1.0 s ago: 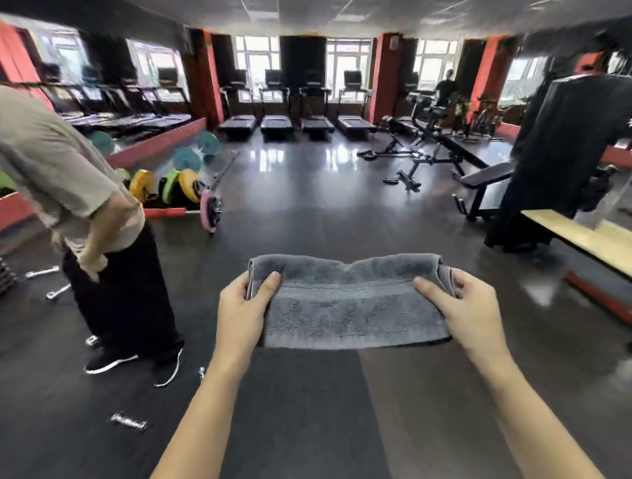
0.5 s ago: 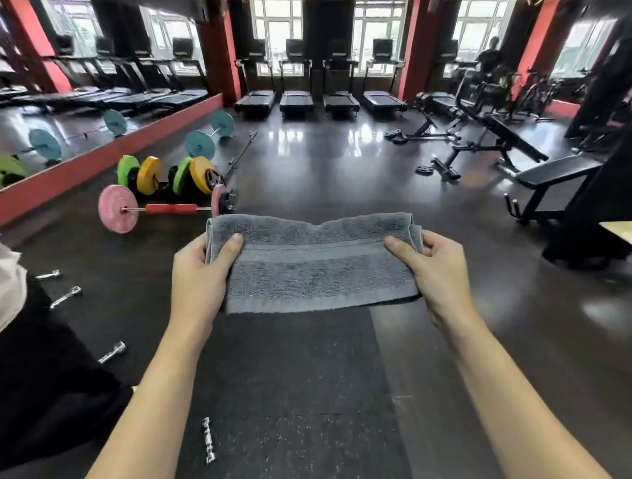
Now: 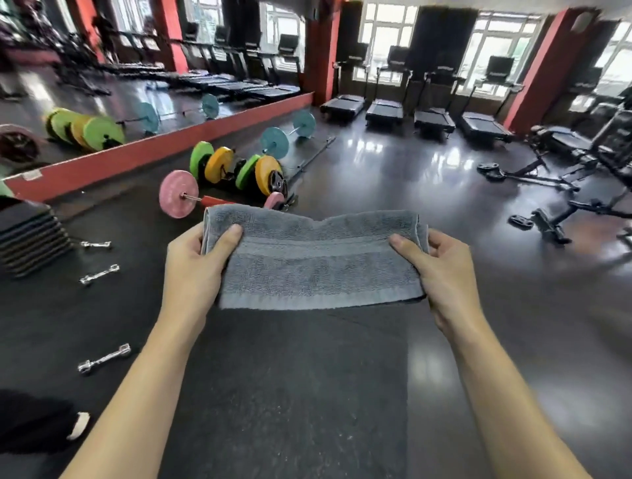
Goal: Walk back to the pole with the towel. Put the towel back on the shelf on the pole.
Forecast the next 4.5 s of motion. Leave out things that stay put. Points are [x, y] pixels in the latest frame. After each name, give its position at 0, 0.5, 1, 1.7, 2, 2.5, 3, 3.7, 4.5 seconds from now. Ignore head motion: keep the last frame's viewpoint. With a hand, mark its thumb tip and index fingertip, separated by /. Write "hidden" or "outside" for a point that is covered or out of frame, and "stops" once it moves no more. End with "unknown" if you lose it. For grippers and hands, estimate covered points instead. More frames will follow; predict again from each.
folded gray towel: [316, 260] [230, 163] [160, 137] [16, 96] outside outside outside outside outside
left hand: [235, 223]/[243, 224] [181, 148]/[188, 149] [122, 131]/[125, 131] outside outside outside outside outside outside
right hand: [392, 239]/[393, 236] [268, 143]/[266, 145] [188, 120]/[189, 125] [43, 86]/[40, 85] outside outside outside outside outside

